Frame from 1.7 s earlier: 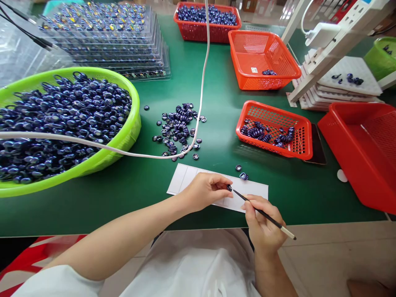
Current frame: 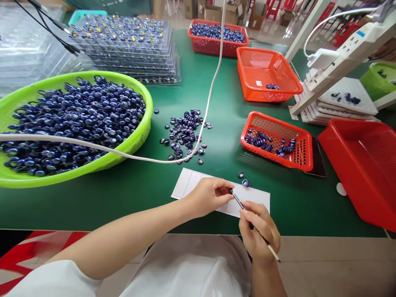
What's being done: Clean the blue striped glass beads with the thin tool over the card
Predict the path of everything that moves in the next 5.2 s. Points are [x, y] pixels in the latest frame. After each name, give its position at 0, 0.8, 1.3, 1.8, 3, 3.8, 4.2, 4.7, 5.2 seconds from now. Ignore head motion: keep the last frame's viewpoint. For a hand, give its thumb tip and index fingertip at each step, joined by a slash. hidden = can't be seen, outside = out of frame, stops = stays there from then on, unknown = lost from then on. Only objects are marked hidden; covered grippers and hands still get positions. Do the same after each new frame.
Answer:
black tweezers with pale end: [256, 227] [262, 218] [259, 218] [261, 213] [263, 215] [275, 215] [276, 209] [261, 201] [260, 201]
blue striped glass bead: [231, 191] [230, 191] [228, 187] [228, 191] [205, 166] hidden hidden hidden hidden
left hand: [233, 197]/[236, 189] [230, 196]/[235, 189] [229, 193]/[234, 187] [228, 195]/[235, 189] [205, 168]/[212, 154] [235, 176]/[237, 178] [221, 192]/[230, 193] [215, 210]/[230, 210] [215, 210]/[229, 209]
right hand: [242, 216]/[242, 216] [247, 213]/[248, 209] [248, 213]/[245, 208] [247, 209]/[249, 204] [250, 211]/[252, 204] [264, 208]/[263, 203] [263, 205]/[260, 201] [248, 199]/[248, 200] [248, 198]/[248, 200]

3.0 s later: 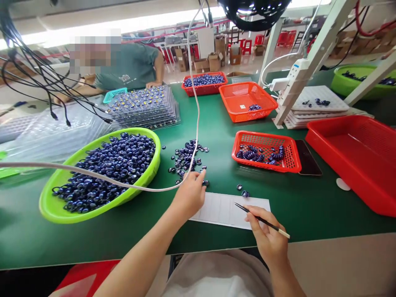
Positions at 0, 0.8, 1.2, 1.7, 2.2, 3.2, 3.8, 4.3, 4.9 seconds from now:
black tweezers with pale end: [262, 220] [273, 218] [271, 212] [258, 207] [257, 208] [257, 208] [267, 210] [276, 215] [271, 224]
blue striped glass bead: [239, 187] [239, 191] hidden hidden hidden hidden hidden [237, 202] [236, 207]
left hand: [206, 186]/[210, 173] [234, 189]/[238, 191] [222, 205]/[230, 205] [221, 225]/[235, 222] [221, 224]/[234, 222] [223, 224]/[234, 222] [222, 221]/[233, 220] [237, 208]/[236, 205] [235, 211]/[238, 205]
right hand: [251, 219]/[250, 212] [261, 213]/[260, 209] [258, 210]/[258, 208] [246, 207]/[249, 209] [246, 207]/[248, 209] [246, 207]/[248, 209] [255, 208]/[259, 210] [265, 209]/[270, 210] [256, 217]/[259, 216]

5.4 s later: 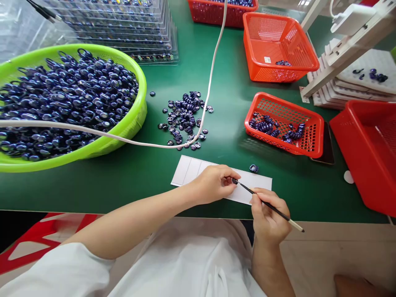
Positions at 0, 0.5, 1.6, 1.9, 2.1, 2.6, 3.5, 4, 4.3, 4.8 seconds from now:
black tweezers with pale end: [270, 206] [269, 206] [274, 214] [266, 206] [267, 204] [266, 203] [293, 216] [289, 210] [277, 197] [266, 194]
left hand: [234, 185]/[240, 181] [233, 185]/[240, 180] [231, 183]/[237, 178] [231, 186]/[239, 183] [232, 187]/[239, 183] [233, 187]/[239, 183] [256, 172]/[254, 171] [240, 165]/[237, 165] [226, 177]/[224, 181] [218, 197]/[229, 198]
right hand: [254, 197]/[259, 198] [252, 197]/[257, 196] [253, 201]/[259, 200] [250, 198]/[255, 196] [251, 196]/[255, 194] [251, 196]/[253, 194] [279, 202]/[284, 205] [273, 197]/[278, 200] [264, 190]/[264, 189] [252, 191]/[252, 191]

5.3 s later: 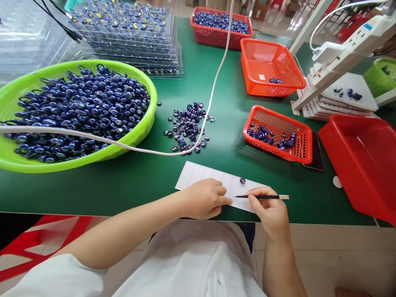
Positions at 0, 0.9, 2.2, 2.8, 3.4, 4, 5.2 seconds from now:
black tweezers with pale end: [262, 197] [263, 196] [277, 200] [271, 202] [267, 202] [267, 202] [260, 203]
left hand: [220, 205]/[231, 205] [220, 204]/[231, 204] [239, 186]/[240, 182] [234, 190]/[238, 178] [234, 192]/[240, 177] [234, 193]/[240, 177] [231, 187]/[236, 172]
right hand: [250, 193]/[250, 196] [251, 192]/[251, 195] [266, 191]/[271, 195] [258, 194]/[262, 196] [253, 196]/[257, 196] [252, 196]/[256, 196] [246, 198]/[249, 194]

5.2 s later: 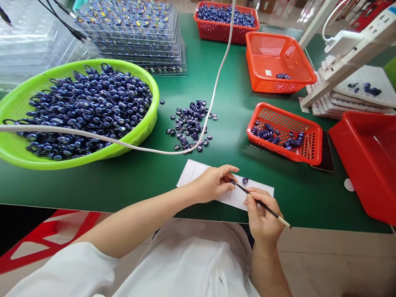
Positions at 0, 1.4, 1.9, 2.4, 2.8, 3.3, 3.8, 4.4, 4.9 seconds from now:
black tweezers with pale end: [263, 205] [292, 212] [291, 210] [290, 210] [269, 203] [266, 201] [265, 200] [271, 199] [282, 204]
blue striped glass bead: [233, 182] [210, 138] hidden hidden hidden hidden hidden hidden hidden
blue striped glass bead: [245, 181] [245, 181] [247, 180] [246, 182] hidden hidden hidden hidden [233, 184]
left hand: [233, 188]/[239, 172] [206, 154]/[211, 143] [246, 184]/[247, 181] [240, 183]/[238, 183] [226, 206]/[227, 209] [226, 211]/[231, 209] [225, 211]/[230, 210] [226, 210]/[230, 209] [233, 189]/[239, 186]
right hand: [249, 199]/[252, 196] [278, 199]/[283, 203] [280, 199]/[285, 202] [279, 199]/[284, 201] [256, 199]/[256, 200] [254, 198]/[255, 200] [252, 196]/[253, 198] [258, 196]/[261, 197] [268, 194]/[275, 199]

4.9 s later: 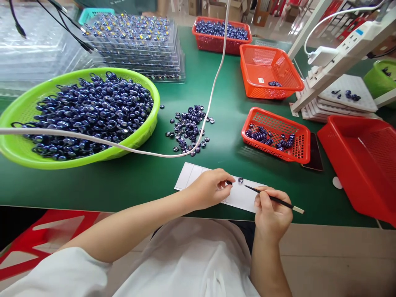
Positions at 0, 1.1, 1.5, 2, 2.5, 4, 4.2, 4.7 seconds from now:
black tweezers with pale end: [273, 199] [263, 204] [262, 204] [258, 207] [259, 204] [279, 200] [273, 203] [260, 199]
left hand: [229, 187]/[234, 184] [228, 189]/[236, 185] [227, 189]/[236, 186] [227, 189]/[235, 184] [226, 189]/[235, 185] [234, 183]/[231, 184] [222, 197]/[224, 199] [220, 213]/[229, 207]
right hand: [261, 190]/[267, 195] [247, 199]/[252, 197] [247, 199]/[251, 197] [244, 201]/[247, 199] [244, 199]/[248, 196] [269, 193]/[274, 196] [258, 197]/[260, 197] [247, 197]/[247, 198]

